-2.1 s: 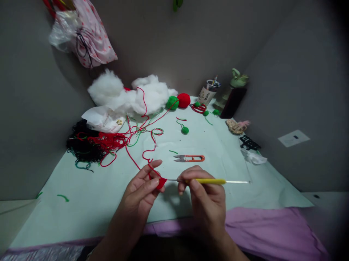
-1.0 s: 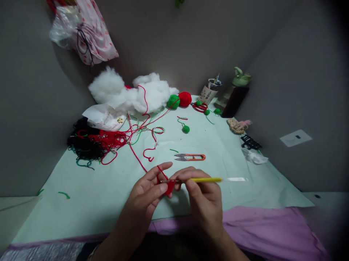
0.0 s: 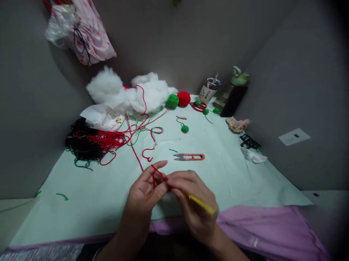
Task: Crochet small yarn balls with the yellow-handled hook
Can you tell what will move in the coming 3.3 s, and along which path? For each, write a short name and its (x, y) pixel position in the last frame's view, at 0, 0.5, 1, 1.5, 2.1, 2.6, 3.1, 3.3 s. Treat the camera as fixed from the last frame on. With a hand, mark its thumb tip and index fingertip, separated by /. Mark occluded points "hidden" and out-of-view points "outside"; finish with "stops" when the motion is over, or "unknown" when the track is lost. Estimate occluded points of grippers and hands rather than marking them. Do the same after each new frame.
yellow-handled crochet hook: (201, 204) (210, 182) (208, 191) (202, 213) (187, 233) (206, 195) (224, 200) (183, 226)
small red crochet piece with trailing yarn: (167, 186) (162, 182) (164, 182) (171, 188) (167, 190) (172, 190) (185, 200) (171, 187)
left hand: (169, 179)/(164, 163) (162, 174)/(161, 165) (164, 176)/(167, 165) (174, 185)/(167, 160) (169, 182)/(163, 160) (174, 187)/(171, 167) unknown
right hand: (174, 189)/(165, 181) (190, 178)/(183, 177) (186, 182)/(178, 177) (178, 190)/(170, 182) (170, 198)/(161, 193) (185, 189)/(175, 187) (200, 200)/(190, 198) (170, 197)/(162, 188)

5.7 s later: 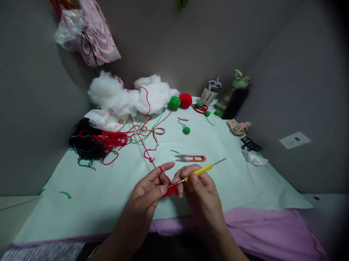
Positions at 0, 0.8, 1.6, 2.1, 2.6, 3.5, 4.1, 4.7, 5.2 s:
yellow-handled crochet hook: (199, 172) (203, 188) (208, 183) (202, 198) (187, 211) (203, 175) (205, 185) (214, 192) (203, 180)
small red crochet piece with trailing yarn: (171, 189) (171, 187) (163, 179) (166, 182) (167, 183) (164, 180) (166, 177) (168, 181) (171, 181)
left hand: (169, 183)/(172, 164) (170, 182)/(168, 165) (161, 173)/(163, 163) (165, 175)/(170, 163) (170, 180)/(162, 158) (164, 175)/(164, 158) (164, 175)/(159, 156) (166, 176)/(163, 159) (170, 182)/(158, 152)
right hand: (191, 174)/(180, 179) (183, 183)/(175, 181) (189, 178)/(182, 175) (181, 185)/(174, 177) (173, 189)/(163, 180) (186, 176)/(178, 175) (184, 180)/(176, 176) (192, 184)/(184, 180) (183, 175)/(177, 173)

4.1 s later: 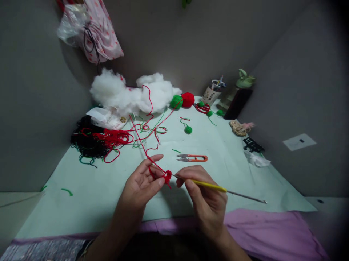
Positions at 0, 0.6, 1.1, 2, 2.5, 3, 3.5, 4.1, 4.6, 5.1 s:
yellow-handled crochet hook: (208, 186) (217, 193) (206, 181) (206, 178) (210, 187) (212, 191) (213, 190) (209, 189) (205, 184) (182, 217)
left hand: (166, 174)/(161, 155) (167, 176)/(165, 158) (171, 181)/(159, 151) (167, 176)/(156, 152) (166, 173)/(157, 152) (167, 176)/(158, 153) (167, 178)/(159, 155) (166, 177)/(160, 158) (168, 180)/(164, 159) (171, 178)/(161, 154)
right hand: (186, 180)/(179, 176) (194, 184)/(187, 180) (185, 175)/(180, 173) (189, 175)/(182, 174) (188, 182)/(180, 181) (189, 184)/(180, 182) (189, 185)/(181, 183) (187, 184)/(178, 181) (183, 181)/(175, 182) (170, 195)/(163, 188)

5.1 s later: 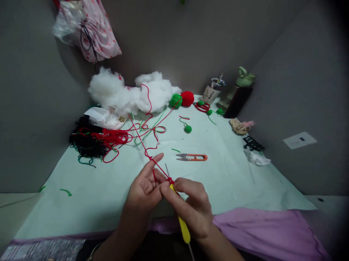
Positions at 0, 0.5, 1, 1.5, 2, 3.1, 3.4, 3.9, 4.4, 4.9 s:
yellow-handled crochet hook: (181, 217) (213, 185) (205, 176) (198, 173) (196, 177) (244, 244) (177, 175) (190, 183) (205, 160) (200, 151)
small red crochet piece with trailing yarn: (170, 182) (162, 180) (165, 183) (167, 185) (170, 183) (156, 192) (150, 195) (161, 175) (179, 159) (180, 149)
left hand: (170, 178)/(160, 154) (163, 174)/(155, 153) (173, 183)/(164, 153) (173, 185)/(170, 160) (170, 177)/(165, 157) unknown
right hand: (170, 195)/(162, 188) (193, 180)/(186, 177) (190, 177)/(183, 176) (187, 172)/(180, 174) (179, 176)/(172, 175) (197, 245)/(191, 240) (162, 207)/(161, 181) (162, 178)/(160, 175) (181, 158)/(184, 159) (182, 148)/(181, 147)

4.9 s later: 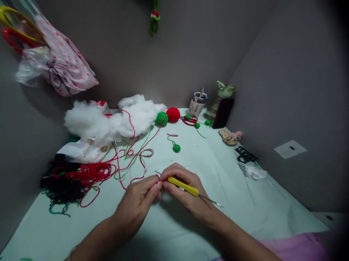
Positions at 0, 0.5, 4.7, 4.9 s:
small red crochet piece with trailing yarn: (162, 184) (167, 178) (163, 180) (161, 182)
left hand: (160, 183)/(158, 201) (154, 178)/(155, 193) (115, 248)/(119, 251) (162, 185)/(153, 182)
right hand: (163, 184)/(161, 184) (166, 180)/(167, 180) (162, 177)/(164, 176) (159, 181)/(162, 178)

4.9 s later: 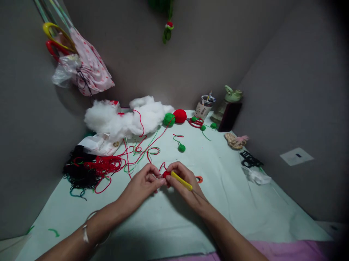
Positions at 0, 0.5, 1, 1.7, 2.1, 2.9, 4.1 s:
yellow-handled crochet hook: (182, 181) (177, 181) (174, 179) (189, 170) (179, 177) (178, 177) (190, 194)
small red crochet piece with trailing yarn: (166, 176) (162, 177) (158, 181) (154, 176) (154, 174) (156, 174) (180, 218)
left hand: (167, 178)/(159, 176) (163, 173)/(158, 175) (163, 177)/(163, 178) (158, 173)/(157, 175) (156, 169)/(157, 171) (158, 170)/(158, 169) (149, 164)/(148, 168)
right hand: (165, 175)/(167, 174) (163, 175)/(166, 176) (164, 172)/(157, 175) (185, 154)/(177, 170) (163, 171)/(163, 178) (165, 170)/(161, 173) (183, 222)/(182, 211)

